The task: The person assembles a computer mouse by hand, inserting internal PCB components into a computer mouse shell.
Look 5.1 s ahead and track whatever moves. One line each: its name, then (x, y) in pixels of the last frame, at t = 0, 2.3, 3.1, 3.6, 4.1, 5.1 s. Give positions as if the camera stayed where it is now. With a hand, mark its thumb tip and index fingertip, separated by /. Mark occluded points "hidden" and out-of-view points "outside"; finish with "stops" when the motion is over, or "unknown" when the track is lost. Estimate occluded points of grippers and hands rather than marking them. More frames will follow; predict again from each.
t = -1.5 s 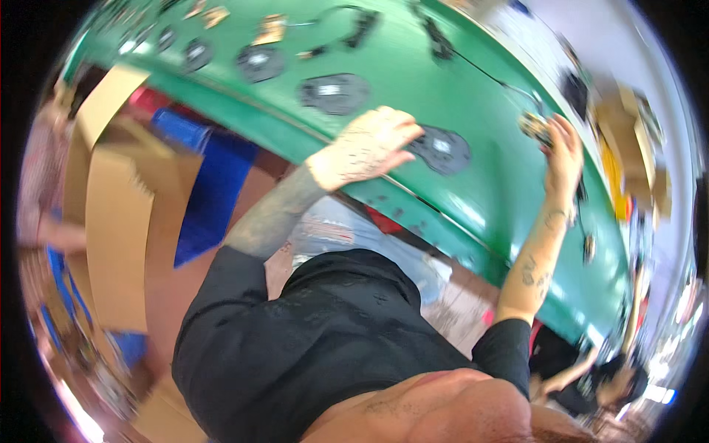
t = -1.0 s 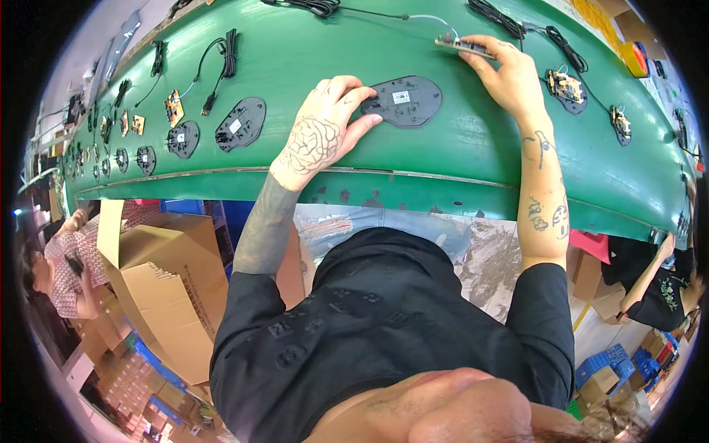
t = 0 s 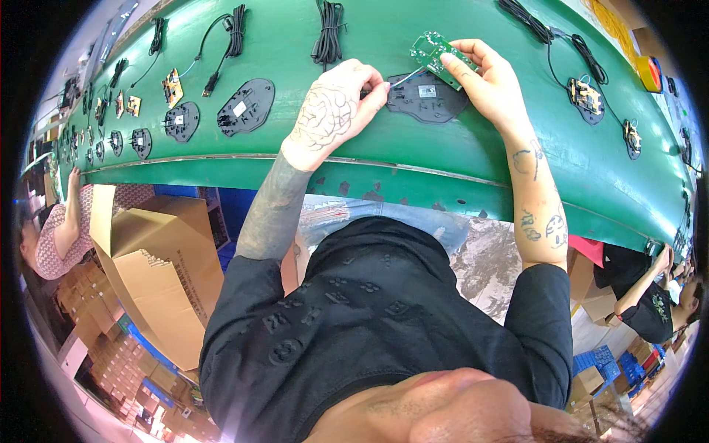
black mouse bottom shell: (427, 96) (430, 97) (431, 100) (427, 90) (413, 82) (420, 87)
mouse circuit board with cable: (443, 60) (429, 89) (433, 91) (426, 80) (412, 73) (411, 78)
left hand: (385, 86)/(375, 83) (396, 93)/(414, 69) (418, 106)/(412, 86) (410, 95)/(399, 72) (396, 80)/(397, 56) (362, 77)/(363, 69)
right hand: (440, 58)/(446, 47) (437, 111)/(429, 89) (461, 107)/(440, 90) (446, 99)/(430, 82) (450, 97)/(422, 77) (440, 87)/(442, 76)

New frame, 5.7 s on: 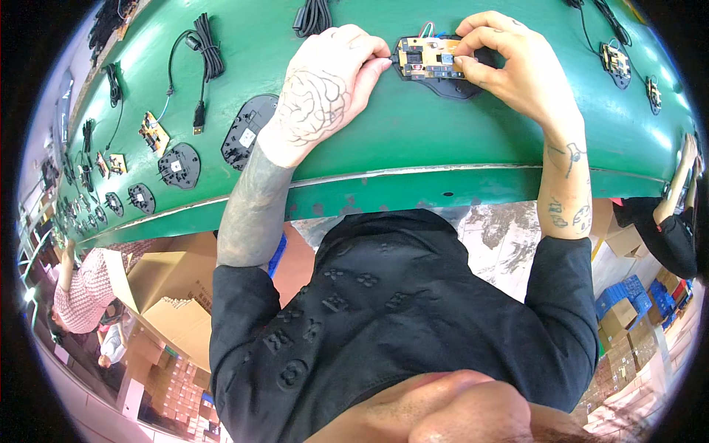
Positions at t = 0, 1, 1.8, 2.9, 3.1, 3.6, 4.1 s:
black mouse bottom shell: (445, 69) (451, 62) (481, 38) (492, 34) (504, 44) (501, 35) (548, 48)
mouse circuit board with cable: (431, 59) (438, 53) (471, 29) (486, 23) (500, 30) (493, 25) (543, 39)
black mouse bottom shell: (250, 132) (250, 132) (250, 132) (250, 132) (250, 132) (250, 132) (286, 127)
left hand: (383, 63)/(380, 53) (382, 63)/(396, 51) (284, 62)/(270, 34) (494, 39)/(482, 12) (491, 46)/(492, 1) (262, 183)/(237, 168) (306, 133)/(276, 104)
right hand: (464, 61)/(467, 50) (474, 56)/(472, 46) (449, 46)/(444, 28) (507, 35)/(512, 13) (513, 37)/(513, 15) outside (206, 77)/(195, 56)

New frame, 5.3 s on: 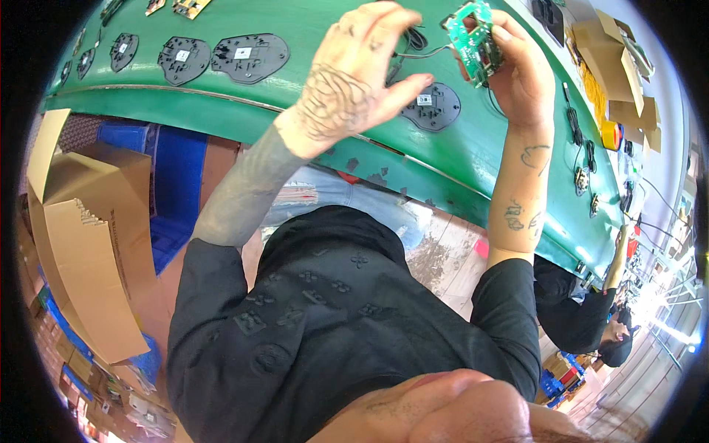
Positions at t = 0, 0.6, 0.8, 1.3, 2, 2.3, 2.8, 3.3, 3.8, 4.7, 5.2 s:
black mouse bottom shell: (427, 104) (443, 105) (445, 106) (478, 108) (478, 108) (478, 108) (478, 108) (478, 108) (479, 113) (481, 113) (477, 93)
mouse circuit board with cable: (472, 42) (507, 80) (512, 79) (509, 81) (479, 78) (482, 79) (483, 76) (501, 76) (480, 99) (469, 104) (464, 81)
left hand: (424, 58)/(412, 16) (414, 101)/(423, 87) (423, 102)/(429, 95) (438, 80)/(429, 69) (400, 78)/(408, 66) (416, 79)/(413, 65) (419, 87)/(412, 82) (425, 84)/(440, 82) (427, 90)/(441, 83) (439, 118)/(447, 90) (438, 88)/(452, 60)
right hand: (498, 33)/(473, 18) (487, 73)/(485, 60) (489, 71)/(486, 59) (489, 84)/(480, 62) (463, 78)/(465, 60) (469, 79)/(469, 63) (469, 76)/(477, 63) (489, 74)/(489, 60) (475, 118)/(479, 102) (477, 135)/(466, 113) (464, 111)/(464, 99)

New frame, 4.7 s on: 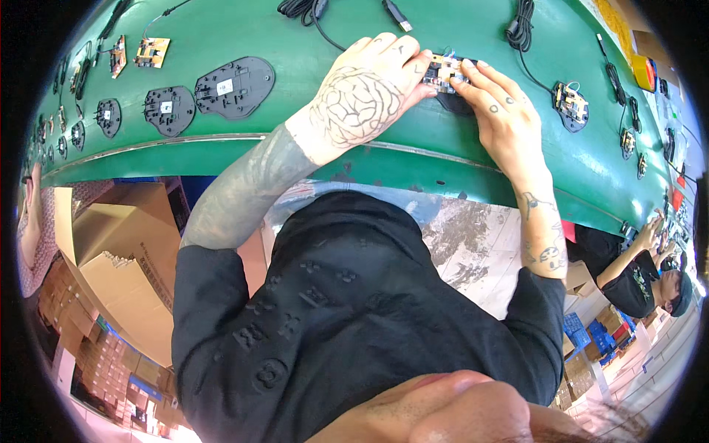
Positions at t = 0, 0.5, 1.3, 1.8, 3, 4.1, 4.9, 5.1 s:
black mouse bottom shell: (454, 86) (440, 65) (447, 65) (446, 63) (468, 68) (480, 76) (546, 66) (546, 66)
mouse circuit board with cable: (445, 73) (429, 50) (436, 54) (436, 50) (457, 54) (475, 68) (533, 61) (547, 60)
black mouse bottom shell: (170, 111) (170, 111) (170, 111) (170, 111) (170, 111) (170, 111) (201, 99) (184, 95)
left hand: (424, 91)/(424, 58) (411, 59)/(418, 23) (385, 49)/(383, 39) (393, 37)/(389, 32) (405, 30)/outside (458, 85)/(473, 58) (217, 115)/(181, 84) (200, 111)/(163, 87)
right hand: (475, 98)/(454, 79) (454, 75)/(450, 61) (456, 59)/(459, 49) (458, 56)/(460, 47) (477, 64)/(478, 52) (485, 66)/(484, 52) (446, 7)/outside (224, 37)/(227, 8)

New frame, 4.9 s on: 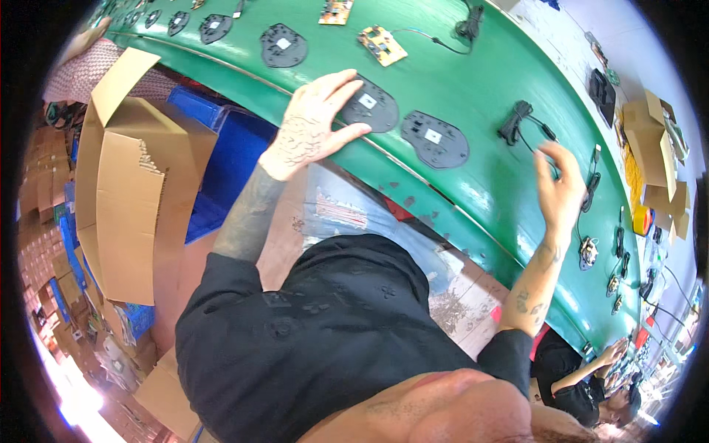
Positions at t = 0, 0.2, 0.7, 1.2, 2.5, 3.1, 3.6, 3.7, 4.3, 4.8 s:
black mouse bottom shell: (435, 140) (435, 140) (435, 140) (476, 161) (501, 183) (501, 183) (501, 183) (501, 183) (495, 182) (497, 188)
mouse circuit board with cable: (382, 45) (382, 45) (457, 58) (546, 133) (521, 148) (519, 156) (522, 149) (524, 149) (497, 174) (501, 175)
black mouse bottom shell: (366, 105) (353, 90) (356, 97) stops
left hand: (362, 125)/(358, 80) (351, 112)/(342, 69) (405, 142)/(408, 113) (436, 155)/(450, 132) (474, 168)/(486, 156) (460, 147)/(454, 139) (466, 153)/(476, 145) (466, 150)/(480, 146) (470, 156)/(485, 150) (475, 184)/(484, 161)
right hand: (539, 155)/(543, 149) (414, 80)/(425, 61) (474, 52)/(467, 47) (553, 133)/(546, 122) (517, 132)/(508, 123) (514, 150)/(511, 144) (517, 143)/(522, 132) (516, 150)/(519, 138) (486, 191)/(487, 172) (501, 207)/(496, 189)

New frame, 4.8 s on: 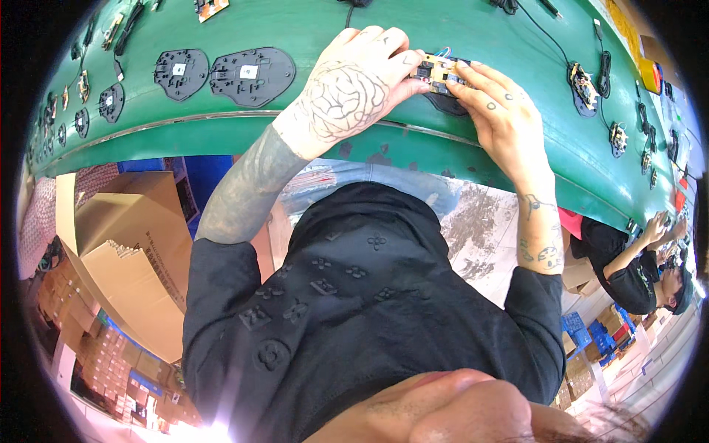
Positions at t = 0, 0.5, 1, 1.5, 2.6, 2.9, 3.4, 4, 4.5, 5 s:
black mouse bottom shell: (448, 86) (451, 87) (454, 90) (462, 90) (463, 92) (461, 89) (463, 90) (475, 93) stops
mouse circuit board with cable: (440, 72) (440, 73) (442, 75) (448, 79) (452, 79) (449, 75) (450, 76) (466, 81) stops
left hand: (422, 90)/(419, 59) (426, 83)/(433, 51) (434, 92)/(435, 55) (427, 99)/(430, 60) (433, 94)/(428, 55) (434, 94)/(427, 57) (437, 90)/(442, 57) (445, 94)/(447, 60) (450, 91)/(454, 58) (447, 93)/(455, 57)
right hand: (470, 102)/(453, 84) (474, 99)/(453, 79) (475, 102)/(459, 80) (479, 110)/(459, 80) (476, 86)/(475, 76) (476, 85)/(477, 74) (478, 88)/(479, 77) (479, 98)/(489, 67) (489, 91)/(495, 74) (492, 95)/(494, 81)

